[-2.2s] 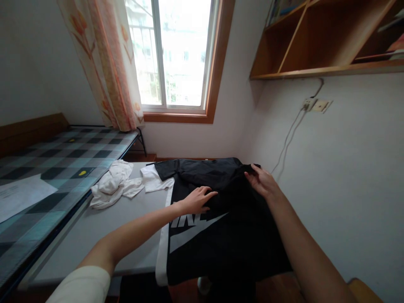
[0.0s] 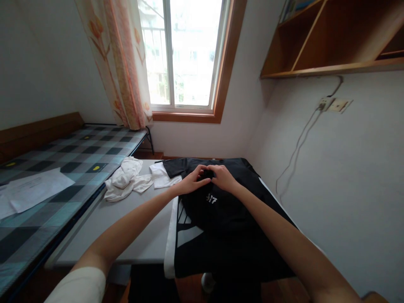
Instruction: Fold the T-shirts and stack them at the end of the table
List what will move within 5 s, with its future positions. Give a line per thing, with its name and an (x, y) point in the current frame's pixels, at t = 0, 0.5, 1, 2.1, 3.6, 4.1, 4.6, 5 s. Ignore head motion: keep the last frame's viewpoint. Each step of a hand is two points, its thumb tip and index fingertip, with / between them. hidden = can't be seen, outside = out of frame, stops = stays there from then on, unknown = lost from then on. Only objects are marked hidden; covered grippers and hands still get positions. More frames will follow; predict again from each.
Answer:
black T-shirt with white LIFE lettering: (221, 205) (235, 194) (225, 198) (216, 190) (221, 187) (211, 150) (232, 168) (227, 217)
left hand: (211, 181)/(210, 172) (207, 208)/(209, 203) (200, 182)/(198, 180) (185, 171)/(183, 175) (185, 168)/(185, 166) (180, 131)/(183, 131) (178, 121)/(185, 119) (184, 172)/(186, 164)
right hand: (210, 177)/(203, 172) (246, 154)/(247, 151) unknown

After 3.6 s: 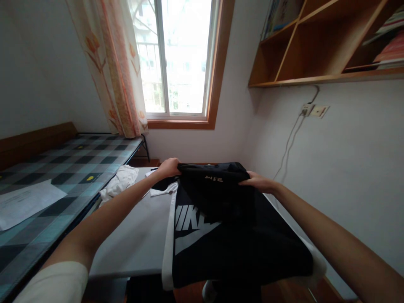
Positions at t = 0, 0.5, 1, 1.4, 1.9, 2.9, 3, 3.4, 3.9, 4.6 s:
black T-shirt with white LIFE lettering: (216, 191) (205, 156) (224, 172) (224, 221) (214, 213) (211, 189) (207, 198) (208, 199) (212, 199) (213, 199)
left hand: (181, 174)/(180, 173) (175, 139)/(178, 139) (172, 130)/(179, 128) (180, 178)/(182, 170) (192, 169)/(191, 170) (188, 147)/(185, 147) (187, 158)/(183, 158) (181, 158)/(177, 161) (176, 165)/(172, 168) (175, 167)/(171, 167)
right hand: (238, 187)/(233, 185) (245, 147)/(243, 141) unknown

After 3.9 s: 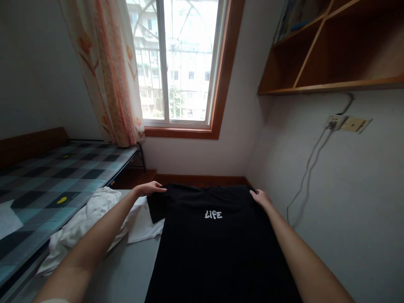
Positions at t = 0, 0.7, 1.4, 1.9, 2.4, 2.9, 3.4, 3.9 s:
black T-shirt with white LIFE lettering: (216, 244) (217, 243) (219, 238) (217, 235) (213, 231) (216, 236) stops
left hand: (167, 191)/(164, 194) (168, 192)/(164, 190) (180, 188)/(178, 189) (180, 187)/(178, 189) (177, 185)/(176, 185) stops

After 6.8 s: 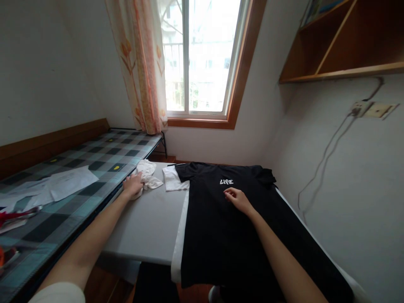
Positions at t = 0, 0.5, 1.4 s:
crumpled white T-shirt: (145, 177) (168, 182) (217, 191)
right hand: (226, 194)/(225, 195) (234, 188)/(231, 185) (233, 192)/(234, 187)

